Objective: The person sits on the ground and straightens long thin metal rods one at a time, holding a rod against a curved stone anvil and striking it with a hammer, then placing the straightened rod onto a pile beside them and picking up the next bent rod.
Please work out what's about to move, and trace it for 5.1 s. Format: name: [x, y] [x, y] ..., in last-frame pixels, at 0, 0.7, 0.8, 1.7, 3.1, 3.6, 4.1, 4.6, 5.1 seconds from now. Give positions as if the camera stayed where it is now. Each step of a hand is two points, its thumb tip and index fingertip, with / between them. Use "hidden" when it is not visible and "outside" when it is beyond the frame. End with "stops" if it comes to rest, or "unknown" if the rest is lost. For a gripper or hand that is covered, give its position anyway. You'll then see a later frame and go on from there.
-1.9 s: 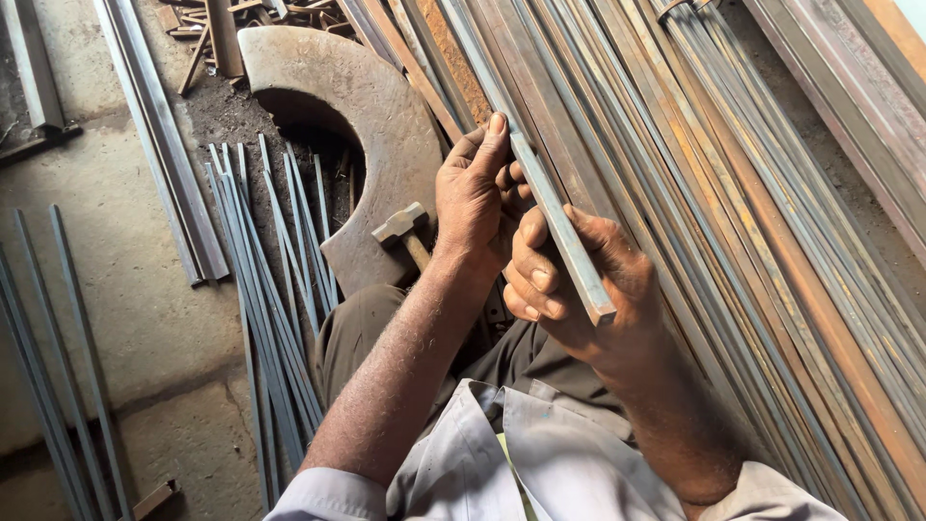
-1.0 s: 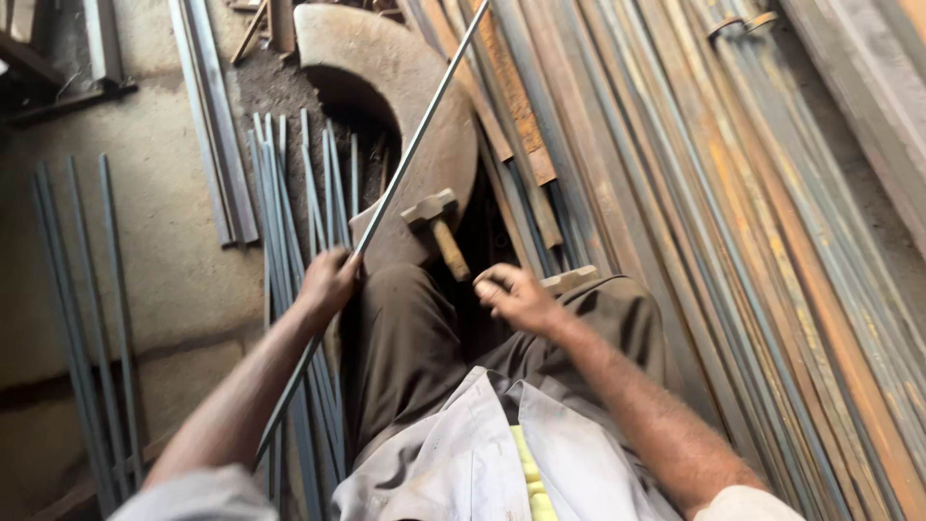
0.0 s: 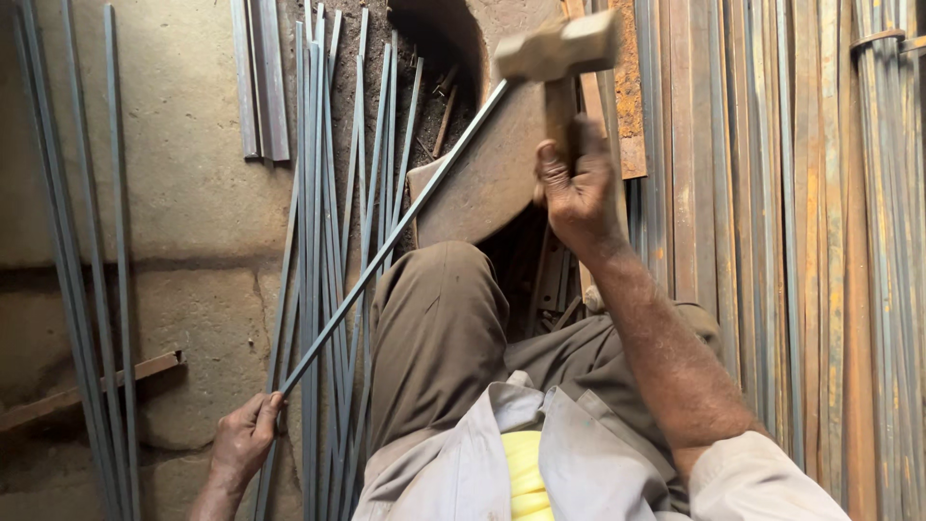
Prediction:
short wooden-handled hammer: [558, 84] [537, 101] [508, 110] [497, 122] [565, 224] stops
long thin square metal rod: [376, 263] [368, 269] [357, 281] [350, 295] [700, 195] [742, 188] [763, 186] [764, 190] [518, 156]
left hand: [275, 396]/[279, 401] [256, 420]/[263, 423] [258, 418]/[263, 423] [263, 418]/[275, 448] [673, 157]/[696, 163] [712, 130]/[727, 156] [720, 138]/[741, 146] [721, 141]/[738, 152] [523, 154]/[522, 172]
right hand: [550, 150]/[550, 145] [513, 136]/[533, 124] [498, 143]/[518, 135] [492, 157]/[511, 146] [752, 305]/[666, 298] [829, 291]/[737, 251] [828, 282]/[764, 260] [824, 284]/[769, 282] [530, 319]/[517, 327]

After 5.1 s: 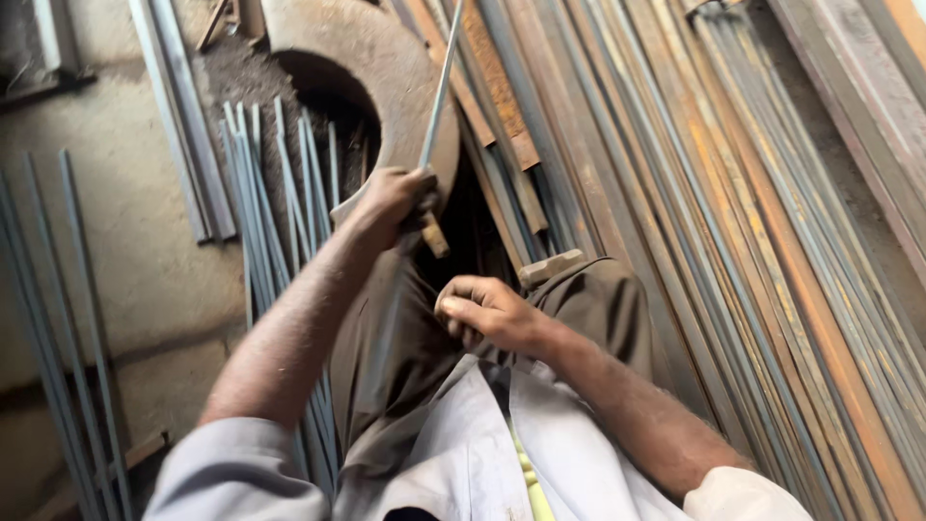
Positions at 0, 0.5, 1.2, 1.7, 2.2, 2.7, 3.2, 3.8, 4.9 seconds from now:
short wooden-handled hammer: [431, 232] [422, 204] [413, 109] [417, 196] stops
long thin square metal rod: [421, 174] [338, 275] [338, 292] [345, 277] [349, 196] [483, 170] [551, 129] [554, 125] [568, 120]
left hand: [424, 170]/[430, 186] [293, 360]/[301, 372] [294, 369]/[300, 376] [288, 406]/[295, 417] [301, 299]/[290, 289] [484, 173]/[500, 177] [527, 114]/[547, 128] [525, 111]/[554, 107] [548, 136]/[577, 123]
right hand: [451, 298]/[446, 310] [431, 249]/[447, 231] [422, 154]/[429, 140] [434, 231]/[444, 243] [452, 291]/[464, 265] [524, 275]/[494, 300] [607, 205]/[550, 183] [568, 230]/[575, 203] [602, 198]/[621, 192]

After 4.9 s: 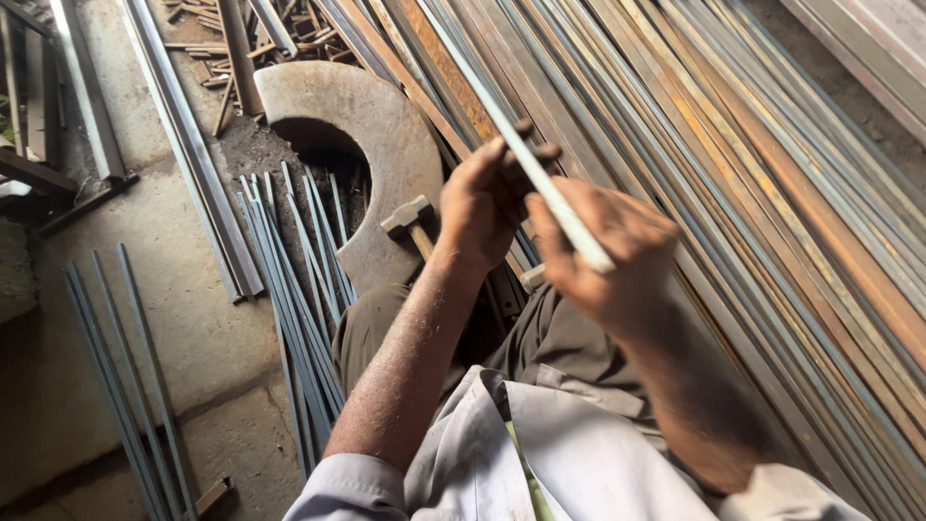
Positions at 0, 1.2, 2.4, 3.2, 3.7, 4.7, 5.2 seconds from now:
short wooden-handled hammer: [414, 227] [414, 227] [384, 134] [427, 226] stops
long thin square metal rod: [506, 130] [357, 365] [360, 370] [354, 500] [207, 517] hidden hidden
left hand: [502, 147]/[531, 128] [360, 361]/[359, 376] [352, 371]/[359, 386] [348, 466]/[354, 481] [222, 472]/[204, 475] [334, 433]/[325, 449] [358, 437]/[342, 453]
right hand: [540, 196]/[556, 187] [536, 209]/[542, 213] [400, 170]/[409, 162] [477, 240]/[481, 249] [501, 257]/[509, 244] [522, 303]/[523, 284] [495, 325]/[494, 304]

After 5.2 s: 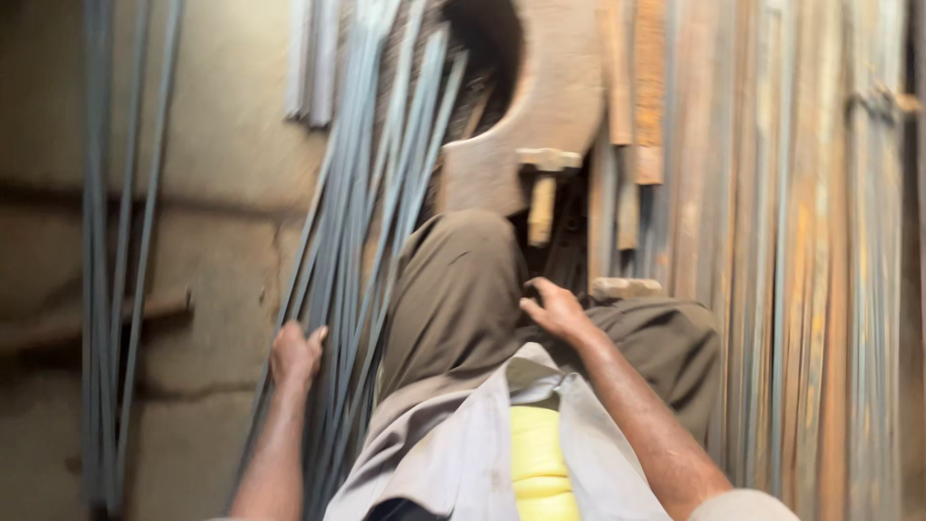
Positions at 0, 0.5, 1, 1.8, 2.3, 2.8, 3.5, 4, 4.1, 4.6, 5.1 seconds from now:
short wooden-handled hammer: [546, 184] [546, 184] [546, 184] [542, 179] [604, 102] [563, 110] [577, 143] [559, 171] [555, 175] [580, 180] [580, 180]
long thin square metal rod: [297, 304] [305, 245] [297, 242] [321, 292] [314, 304] [316, 302] [312, 297] [360, 250] [385, 230] [403, 222] [432, 162]
left hand: [329, 323]/[304, 328] [306, 335]/[296, 329] [285, 326]/[286, 336] [207, 409]/[197, 434] [188, 412]/[167, 458] [188, 410]/[169, 454] [176, 414]/[146, 449] [287, 321]/[268, 340] [337, 288]/[319, 285] [325, 314]/[325, 315] [397, 203]/[385, 189]
right hand: [520, 300]/[527, 280] [492, 307]/[500, 289] [490, 307]/[498, 290] [505, 214]/[516, 219] [562, 163]/[563, 164] [529, 162]/[539, 164] [533, 172]/[545, 167] [520, 188]/[519, 205] [522, 194]/[523, 212] [549, 276]/[554, 258] [532, 288]/[541, 274]

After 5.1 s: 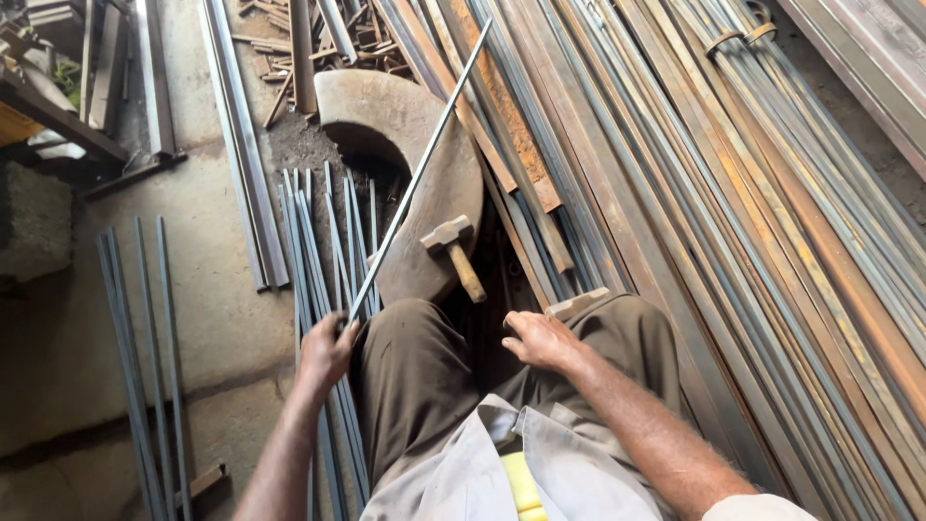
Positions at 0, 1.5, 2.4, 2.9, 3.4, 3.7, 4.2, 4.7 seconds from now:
short wooden-handled hammer: [454, 252] [454, 252] [454, 252] [454, 252] [469, 255] [461, 244] [437, 178] [432, 172]
long thin square metal rod: [373, 275] [537, 166] [530, 171] [440, 216] [369, 349] [377, 351] [384, 353] [378, 371]
left hand: [356, 321]/[346, 314] [518, 160]/[552, 155] [511, 147]/[534, 148] [442, 211]/[450, 216] [307, 470]/[311, 490] [310, 487]/[315, 501] [310, 494]/[313, 511] [310, 512]/outside
right hand: [504, 342]/[510, 325] [598, 218]/[550, 242] [579, 229]/[537, 261] [455, 349]/[451, 361] [489, 286]/[501, 269] [465, 251]/[471, 266] [441, 202]/[446, 185] [437, 210]/[444, 191]

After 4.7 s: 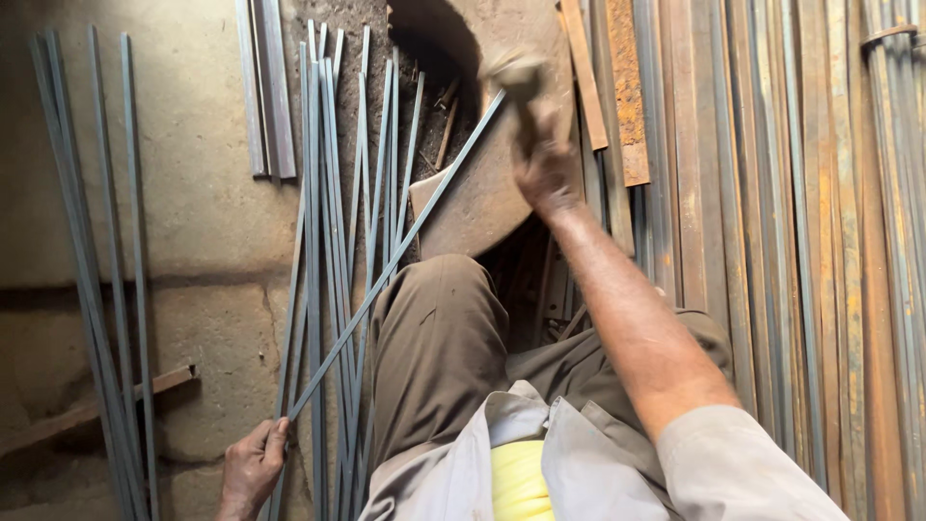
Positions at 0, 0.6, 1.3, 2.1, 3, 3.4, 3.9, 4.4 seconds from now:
short wooden-handled hammer: [519, 95] [531, 196] [579, 237] [579, 237] [579, 237] [579, 237] [526, 203] [541, 105]
long thin square metal rod: [373, 292] [426, 217] [583, 205] [717, 202] [660, 189] [423, 182] [399, 235] [405, 232]
left hand: [282, 423]/[281, 434] [360, 312]/[359, 303] [587, 201]/[597, 204] [686, 138]/[708, 140] [662, 131]/[663, 177] [387, 222]/[380, 238] [337, 317]/[339, 321] [338, 320]/[342, 325]
right hand: [501, 142]/[516, 120] [514, 216]/[534, 205] [619, 314]/[579, 313] [786, 285]/[700, 280] [690, 290]/[643, 326] [513, 264]/[511, 266] [506, 223]/[533, 204] [542, 147]/[543, 163]

